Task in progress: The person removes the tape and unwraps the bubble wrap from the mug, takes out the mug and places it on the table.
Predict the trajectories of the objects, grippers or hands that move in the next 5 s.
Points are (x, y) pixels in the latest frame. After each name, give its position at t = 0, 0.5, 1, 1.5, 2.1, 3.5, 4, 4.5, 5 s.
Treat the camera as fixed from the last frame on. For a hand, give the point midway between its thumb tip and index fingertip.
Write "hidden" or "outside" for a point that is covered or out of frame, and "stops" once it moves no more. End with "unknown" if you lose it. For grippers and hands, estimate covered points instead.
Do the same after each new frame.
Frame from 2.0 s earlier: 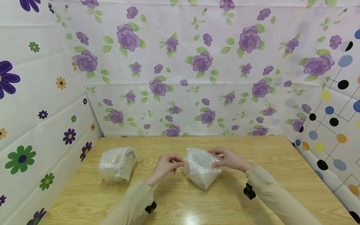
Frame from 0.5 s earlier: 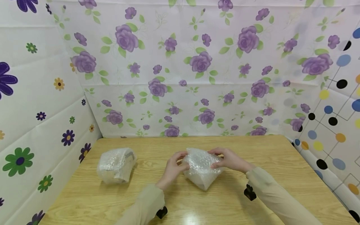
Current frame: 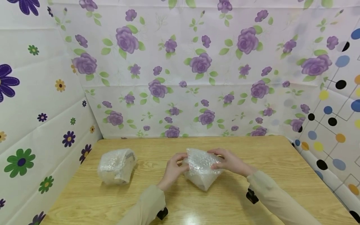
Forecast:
clear bubble wrap sheet: (202, 168) (203, 168) (203, 168) (204, 168) (207, 165) (209, 165) stops
right hand: (207, 158) (207, 163) (209, 165) (213, 155) (220, 146) (227, 149) (229, 148) (230, 146) (222, 150)

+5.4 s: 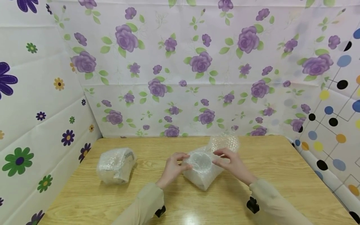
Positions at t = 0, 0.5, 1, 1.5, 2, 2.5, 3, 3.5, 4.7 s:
left hand: (188, 159) (188, 160) (189, 159) (190, 159) (188, 158) (183, 150) (175, 146) (169, 147) (165, 154)
right hand: (211, 156) (206, 160) stops

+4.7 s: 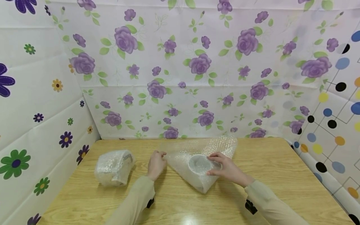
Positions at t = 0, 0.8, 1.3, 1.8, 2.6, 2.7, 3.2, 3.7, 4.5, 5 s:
left hand: (164, 156) (186, 155) (189, 159) (191, 162) stops
right hand: (205, 164) (204, 164) (204, 164) (204, 164) (204, 160) (204, 159) (203, 157) (201, 156) (204, 155) (212, 158)

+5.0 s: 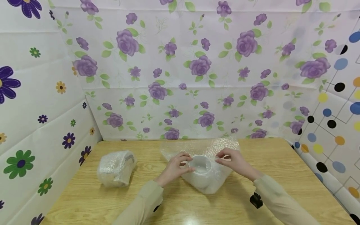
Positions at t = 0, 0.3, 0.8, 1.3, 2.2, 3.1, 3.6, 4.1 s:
right hand: (213, 158) (217, 163) (224, 166) (231, 175) (233, 178) (212, 152) (201, 148) (201, 153)

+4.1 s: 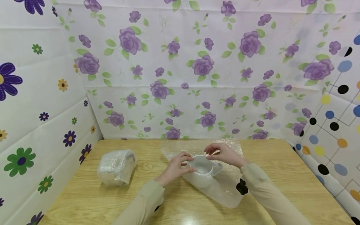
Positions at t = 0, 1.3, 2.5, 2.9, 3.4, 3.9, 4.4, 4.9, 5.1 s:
clear bubble wrap sheet: (210, 171) (210, 171) (209, 171) (209, 171) (208, 172) (206, 173) (205, 176) stops
left hand: (193, 163) (193, 163) (191, 160) (188, 162) (183, 165) (176, 173) (172, 183) stops
right hand: (203, 154) (204, 160) stops

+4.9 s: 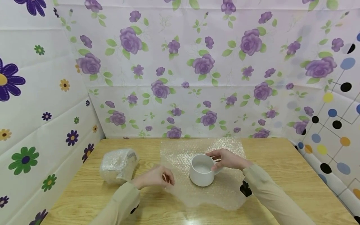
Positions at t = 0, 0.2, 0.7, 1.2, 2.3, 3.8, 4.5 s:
right hand: (206, 160) (206, 160) (206, 160) (206, 160) (213, 160) (214, 164) (214, 164)

